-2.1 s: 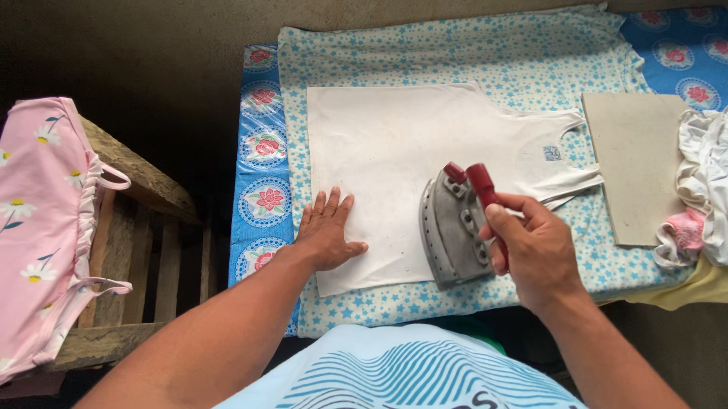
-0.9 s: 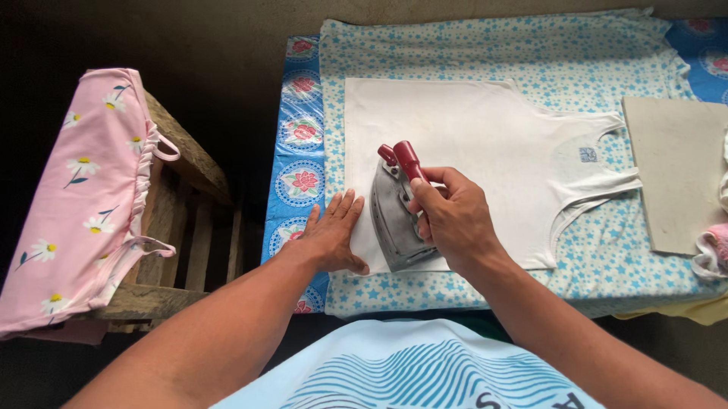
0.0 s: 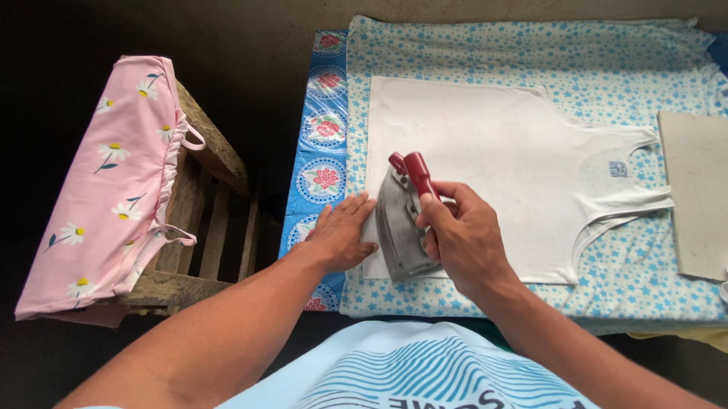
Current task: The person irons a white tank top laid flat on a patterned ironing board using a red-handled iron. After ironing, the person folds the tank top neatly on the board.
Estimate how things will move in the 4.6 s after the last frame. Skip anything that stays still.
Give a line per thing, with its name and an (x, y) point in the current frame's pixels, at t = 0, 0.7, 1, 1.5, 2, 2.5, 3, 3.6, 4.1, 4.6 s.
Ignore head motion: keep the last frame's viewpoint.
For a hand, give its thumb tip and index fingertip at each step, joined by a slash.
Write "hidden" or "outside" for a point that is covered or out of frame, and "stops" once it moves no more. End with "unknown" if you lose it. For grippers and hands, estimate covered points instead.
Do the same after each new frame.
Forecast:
red-handled metal iron: (405, 218) (390, 196) (383, 175) (377, 108) (386, 140) (408, 222) (403, 211) (417, 231) (419, 149) (411, 98)
left hand: (376, 249)/(372, 199) (370, 246)/(361, 193) (365, 231)/(356, 173) (366, 230)/(359, 169) (364, 234)/(356, 173) (367, 232)/(359, 178) (374, 251)/(373, 197) (384, 244)/(376, 194) (383, 235)/(381, 178) (385, 235)/(385, 176)
right hand: (426, 198)/(419, 188) (407, 169)/(403, 159) (398, 144)/(394, 137) (383, 61)/(383, 65) (396, 102)/(393, 102) (431, 206)/(424, 193) (419, 188)/(413, 178) (441, 221)/(434, 208) (439, 118)/(434, 113) (429, 52)/(423, 54)

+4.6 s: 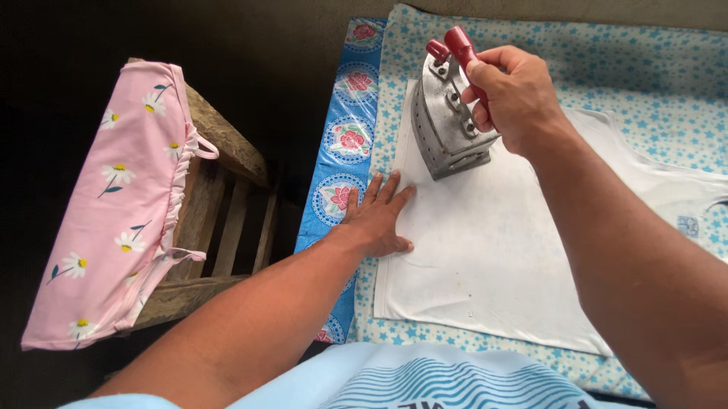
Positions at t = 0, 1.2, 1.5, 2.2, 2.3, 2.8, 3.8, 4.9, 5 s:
red-handled metal iron: (450, 111) (509, 141) (494, 138) (539, 136) (568, 140) (593, 150) (610, 119) (558, 223) (554, 241)
left hand: (410, 250)/(414, 188) (411, 234)/(411, 186) (411, 235)/(412, 186) (412, 234)/(410, 185) (412, 233)/(409, 185) (411, 231)/(409, 184) (424, 191)/(418, 130) (459, 290)/(459, 226) (463, 301)/(462, 232)
right hand: (475, 64)/(468, 65) (549, 101)/(542, 100) (531, 96)/(525, 95) (587, 90)/(580, 92) (625, 96)/(617, 98) (657, 105)/(649, 107) (679, 65)/(669, 71) (606, 201)/(595, 193) (605, 226)/(594, 213)

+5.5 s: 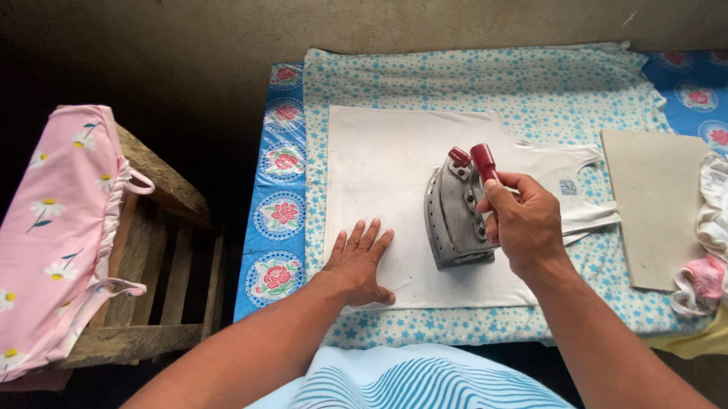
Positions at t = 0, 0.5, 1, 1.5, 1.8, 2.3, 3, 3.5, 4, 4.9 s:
red-handled metal iron: (460, 210) (456, 205) (463, 223) (469, 194) (473, 213) (473, 191) (479, 192) (482, 217) (495, 195) (489, 204)
left hand: (392, 303)/(389, 230) (392, 297)/(389, 231) (395, 274)/(391, 228) (398, 281)/(392, 224) (397, 282)/(396, 211) (397, 281)/(397, 208) (398, 279)/(398, 206) (401, 267)/(392, 208) (394, 220)/(387, 177) unknown
right hand: (491, 183)/(485, 179) (486, 178)/(482, 174) (496, 204)/(492, 196) (499, 164)/(493, 164) (507, 189)/(501, 184) (503, 162)/(497, 160) (514, 163)/(507, 161) (521, 195)/(514, 188) (533, 168)/(523, 164) (523, 181)/(519, 175)

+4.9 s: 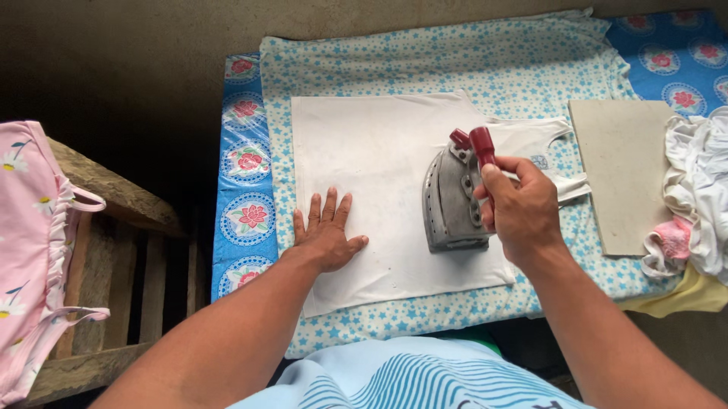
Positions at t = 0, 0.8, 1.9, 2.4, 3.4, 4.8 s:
red-handled metal iron: (458, 193) (473, 182) (472, 169) (469, 136) (483, 156) (479, 192)
right hand: (489, 169)/(485, 164) (514, 158)/(509, 153) (513, 149)/(508, 147) (506, 105)/(502, 106) (525, 114)/(511, 127) (511, 155)/(500, 168)

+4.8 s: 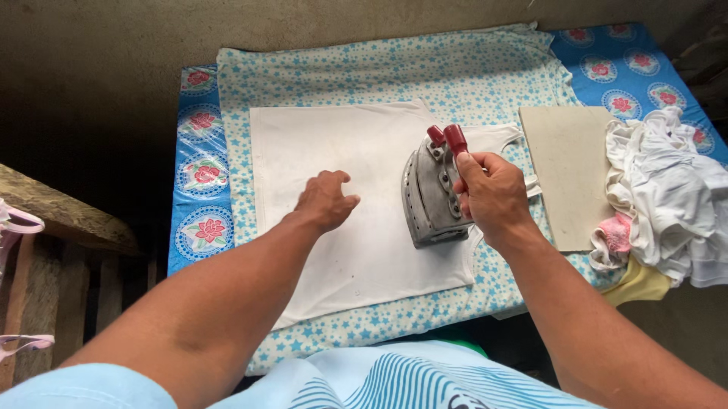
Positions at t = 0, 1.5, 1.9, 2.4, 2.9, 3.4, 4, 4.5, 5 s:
red-handled metal iron: (437, 190) (436, 183) (436, 184) (437, 197) (435, 181) (445, 179) (451, 186) (459, 193) (470, 178)
left hand: (358, 200)/(345, 178) (340, 222)/(327, 172) stops
right hand: (464, 154)/(455, 167) (465, 150)/(457, 161) (466, 152)/(457, 161) (469, 166)/(461, 175) (467, 147)/(459, 157) (477, 145)/(468, 156) (486, 155)/(477, 163) (495, 164)/(485, 173) (506, 146)/(499, 156)

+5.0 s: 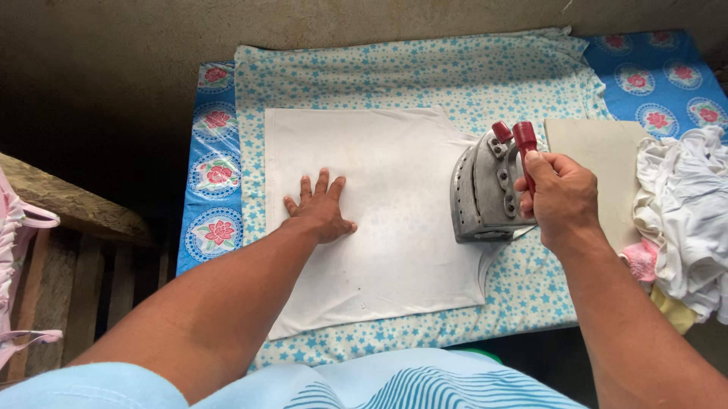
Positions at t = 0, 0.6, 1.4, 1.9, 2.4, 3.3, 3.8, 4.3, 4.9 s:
red-handled metal iron: (490, 186) (491, 192) (497, 188) (490, 206) (488, 186) (501, 188) (507, 167) (503, 204) (503, 171)
right hand: (531, 155)/(522, 165) (534, 161)/(524, 172) (542, 156)/(531, 167) (536, 178)/(526, 186) (532, 156)/(523, 165) (546, 156)/(536, 165) (551, 133)/(542, 144) (554, 177)/(543, 184) (545, 138)/(536, 149)

